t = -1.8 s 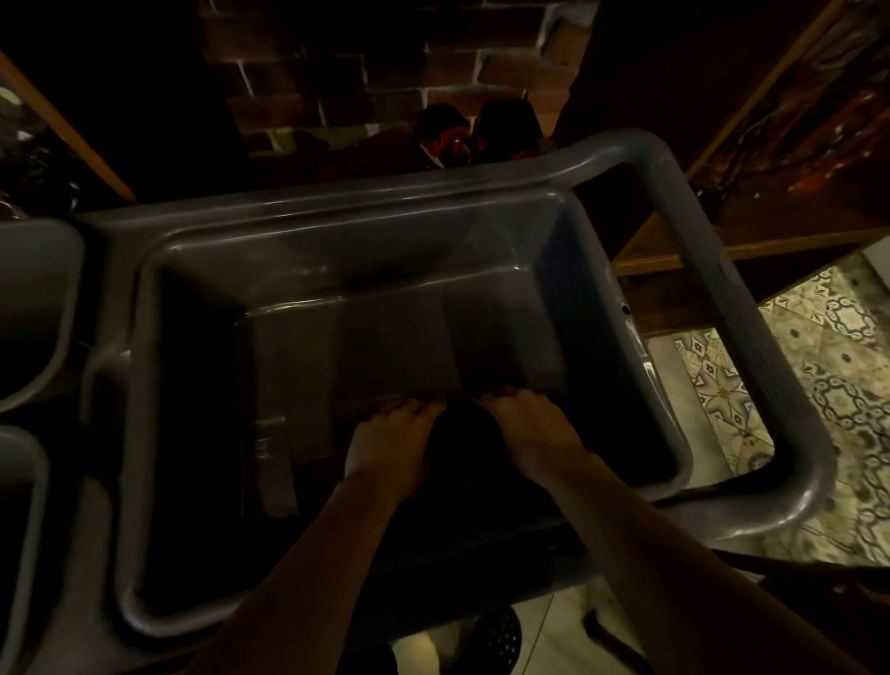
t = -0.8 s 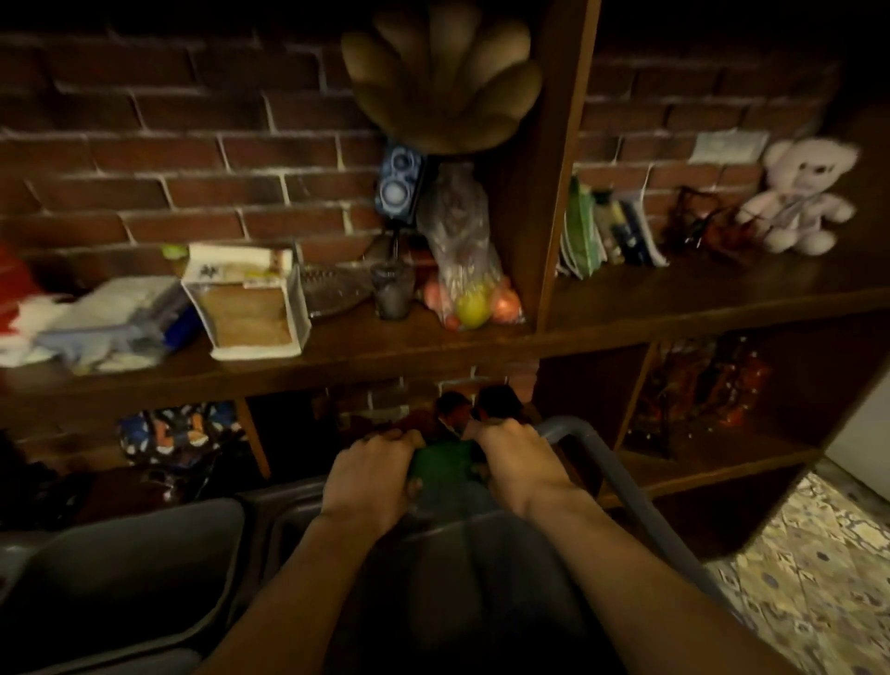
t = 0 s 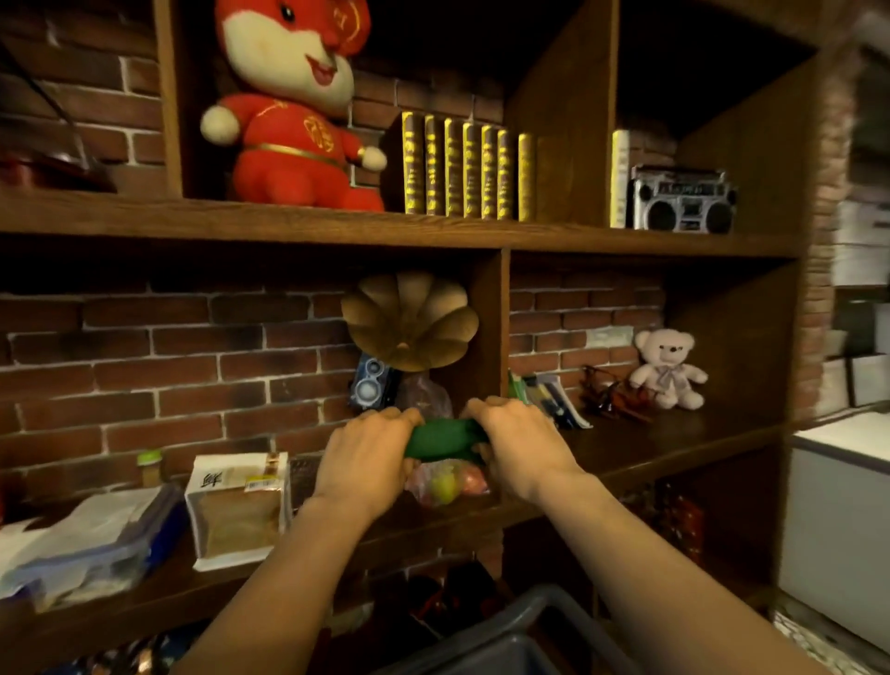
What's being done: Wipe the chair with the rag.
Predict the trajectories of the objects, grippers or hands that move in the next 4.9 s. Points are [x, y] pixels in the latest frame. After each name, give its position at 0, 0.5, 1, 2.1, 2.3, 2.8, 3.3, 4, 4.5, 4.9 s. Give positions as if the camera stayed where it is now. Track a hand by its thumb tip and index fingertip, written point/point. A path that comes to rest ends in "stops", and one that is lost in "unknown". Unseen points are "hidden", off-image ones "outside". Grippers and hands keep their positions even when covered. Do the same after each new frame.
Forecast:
green rag: [445, 440] [727, 433] outside outside outside outside outside outside outside outside
left hand: [418, 456]/[424, 419] [696, 449]/[704, 411] outside outside outside outside outside outside outside outside
right hand: [483, 444]/[466, 419] [773, 445]/[755, 407] outside outside outside outside outside outside outside outside

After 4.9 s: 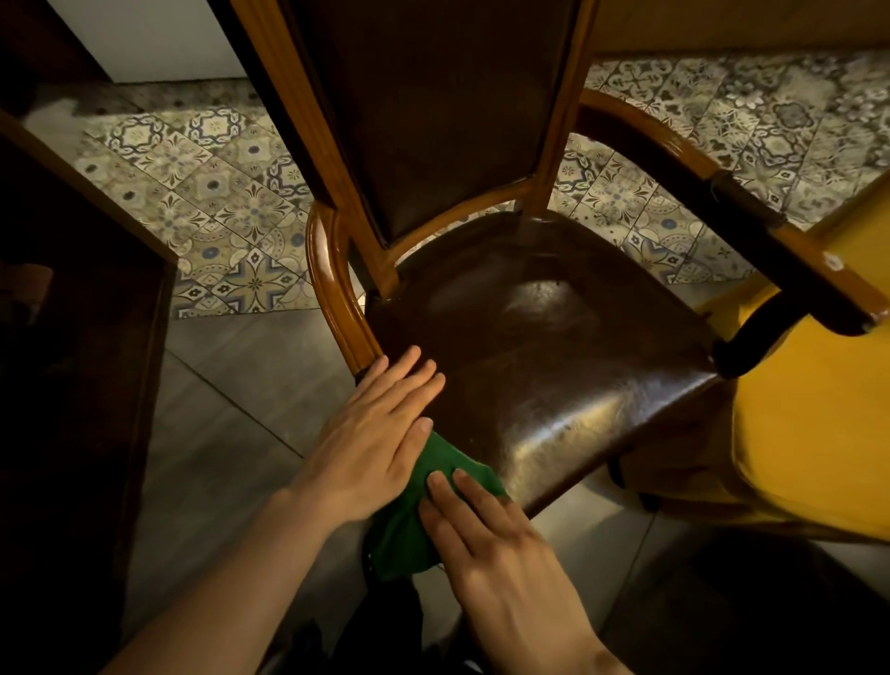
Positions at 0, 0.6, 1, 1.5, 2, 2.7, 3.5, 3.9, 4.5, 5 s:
green rag: [432, 504] [460, 558] [492, 626] [751, 481] hidden outside [677, 96] [664, 122] [696, 161] [763, 157]
left hand: [426, 409]/[443, 370] [433, 411]/[443, 371] [451, 467]/[470, 443] [695, 512]/[722, 410] unknown
right hand: [452, 542]/[430, 513] [481, 607]/[462, 581] [518, 642]/[489, 602] [831, 618]/[833, 448] unknown

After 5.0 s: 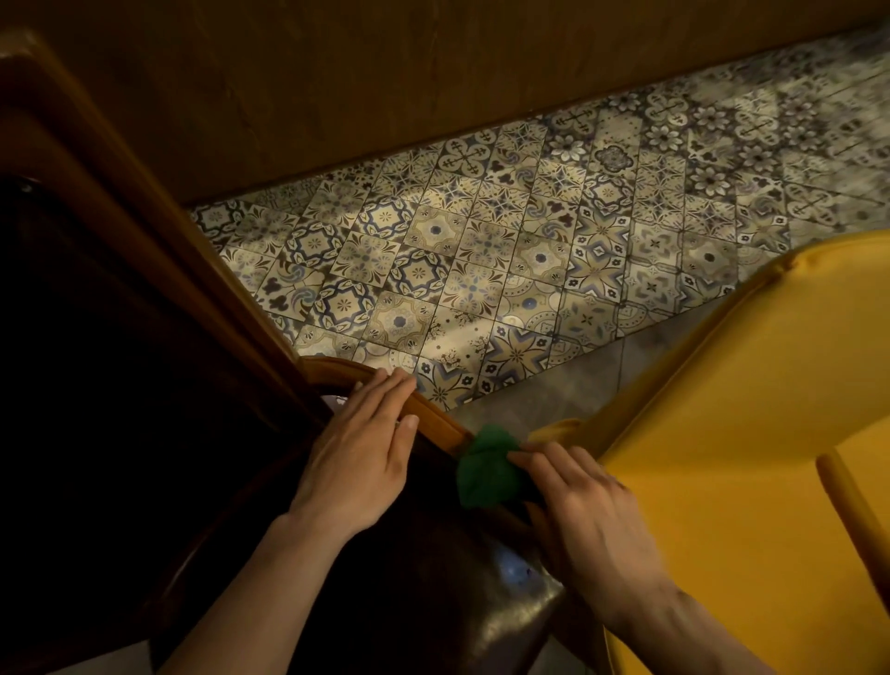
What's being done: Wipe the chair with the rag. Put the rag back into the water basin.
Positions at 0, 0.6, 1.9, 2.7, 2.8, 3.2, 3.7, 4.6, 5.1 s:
green rag: [496, 469] [568, 533] outside hidden hidden hidden hidden hidden hidden
left hand: [413, 412]/[415, 367] [565, 520]/[565, 461] [620, 670]/[628, 553] unknown
right hand: [515, 511]/[509, 462] [577, 581]/[571, 515] outside/[705, 662] unknown

